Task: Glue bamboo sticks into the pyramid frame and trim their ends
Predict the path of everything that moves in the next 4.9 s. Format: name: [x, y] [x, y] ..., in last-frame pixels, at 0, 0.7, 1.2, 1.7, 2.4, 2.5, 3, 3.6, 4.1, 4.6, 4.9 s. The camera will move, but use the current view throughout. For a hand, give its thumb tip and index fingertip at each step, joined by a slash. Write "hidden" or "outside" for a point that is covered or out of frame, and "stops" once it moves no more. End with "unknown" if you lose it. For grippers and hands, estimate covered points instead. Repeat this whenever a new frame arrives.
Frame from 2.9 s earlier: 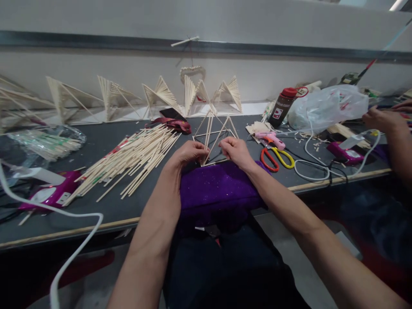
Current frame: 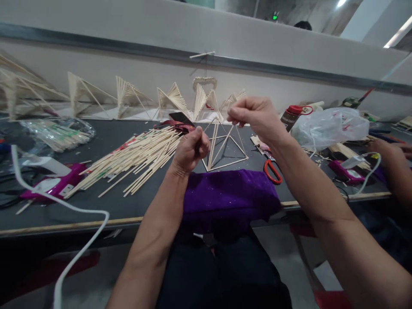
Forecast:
left hand: [203, 126]/[205, 146] [205, 128]/[211, 133] [204, 134]/[207, 130] [210, 135]/[212, 136] [195, 128]/[200, 137] [199, 130]/[206, 137] [204, 131]/[220, 139] [213, 139]/[221, 144] [217, 141]/[219, 139] [216, 142]/[220, 139] [214, 140]/[215, 142]
right hand: [228, 114]/[228, 120] [212, 131]/[209, 132] [200, 136]/[196, 133] [206, 147]/[201, 121] [222, 134]/[219, 135] [218, 138]/[215, 140] [214, 144]/[214, 137] [221, 135]/[220, 141] [220, 136]/[217, 141] [222, 135]/[222, 142] [230, 130]/[230, 138]

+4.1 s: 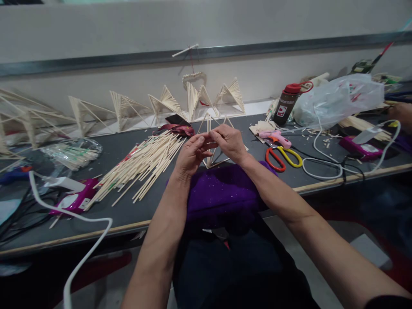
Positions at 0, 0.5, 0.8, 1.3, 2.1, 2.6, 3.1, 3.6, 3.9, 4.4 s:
left hand: [207, 138]/[211, 136] [206, 139]/[212, 135] [205, 137]/[207, 139] [193, 134]/[195, 145] [212, 145]/[211, 148] [212, 145]/[213, 146] [211, 142]/[214, 146] [212, 143]/[214, 145] [210, 141]/[214, 143] [209, 145]/[213, 147]
right hand: [211, 132]/[210, 138] [212, 131]/[215, 138] [219, 124]/[222, 133] [220, 121]/[222, 129] [210, 133]/[211, 139] [217, 123]/[216, 132] [210, 130]/[211, 136] [209, 131]/[210, 137] [207, 137]/[208, 141] [208, 142]/[206, 145]

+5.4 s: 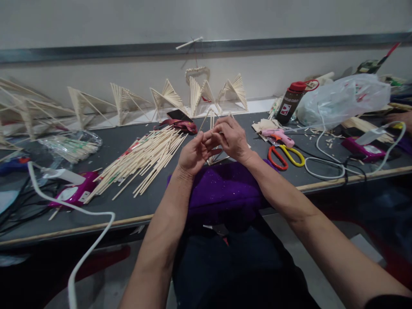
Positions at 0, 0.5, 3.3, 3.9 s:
left hand: [204, 131]/[218, 133] [212, 138]/[211, 142] [212, 144]/[214, 148] [205, 139]/[204, 140]
right hand: [214, 133]/[215, 135] [211, 137]/[208, 139] [213, 144]/[210, 151] [228, 125]/[222, 135]

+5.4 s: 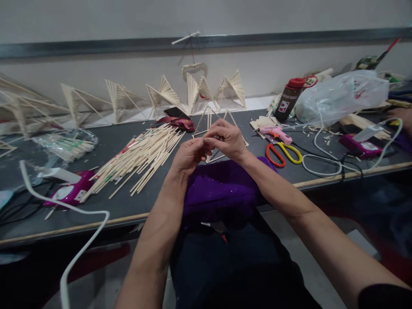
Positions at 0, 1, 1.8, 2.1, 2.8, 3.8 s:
left hand: [208, 141]/[210, 146] [193, 130]/[195, 136] [208, 141]/[211, 143] [189, 129]/[187, 138] [203, 143]/[206, 148] [207, 143]/[207, 150]
right hand: [205, 139]/[205, 140] [219, 123]/[218, 126] [208, 135]/[207, 139] [242, 107]/[235, 117] [206, 142]/[199, 142] [200, 145]/[199, 140]

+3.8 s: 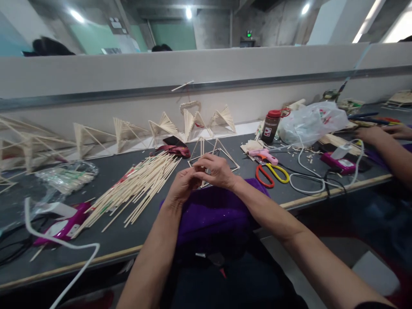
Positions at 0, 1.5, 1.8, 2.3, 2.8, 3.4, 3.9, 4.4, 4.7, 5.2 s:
left hand: [201, 171]/[201, 177] [201, 168]/[204, 166] [198, 166]/[198, 165] [193, 169]/[192, 167] [206, 182]/[205, 175] [208, 184]/[207, 177] [201, 179]/[201, 172] [201, 180]/[201, 173] [202, 182]/[203, 178] unknown
right hand: [195, 174]/[194, 169] [343, 91]/[340, 95] [328, 78]/[317, 86] [226, 143]/[224, 140] [225, 153]/[225, 154] [225, 158]/[226, 159] [225, 160]/[227, 164] [226, 159]/[224, 161] [226, 159]/[225, 162] [226, 159]/[228, 164]

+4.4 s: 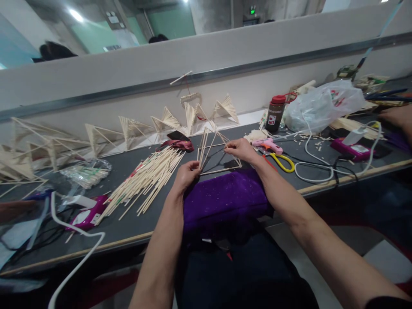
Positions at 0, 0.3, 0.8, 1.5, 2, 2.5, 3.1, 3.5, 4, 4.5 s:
single bamboo stick: hidden hidden hidden hidden [178, 152] [204, 152] [206, 144] [211, 142] [207, 147] [206, 150]
right hand: [226, 150]/[225, 152] [227, 150]/[226, 153] [227, 151]/[229, 155] [226, 151]/[229, 156] [234, 130]/[232, 132] [204, 121]/[203, 123] [206, 112]/[209, 114] [211, 113]/[212, 115] [208, 123]/[210, 123] [208, 124]/[209, 126]

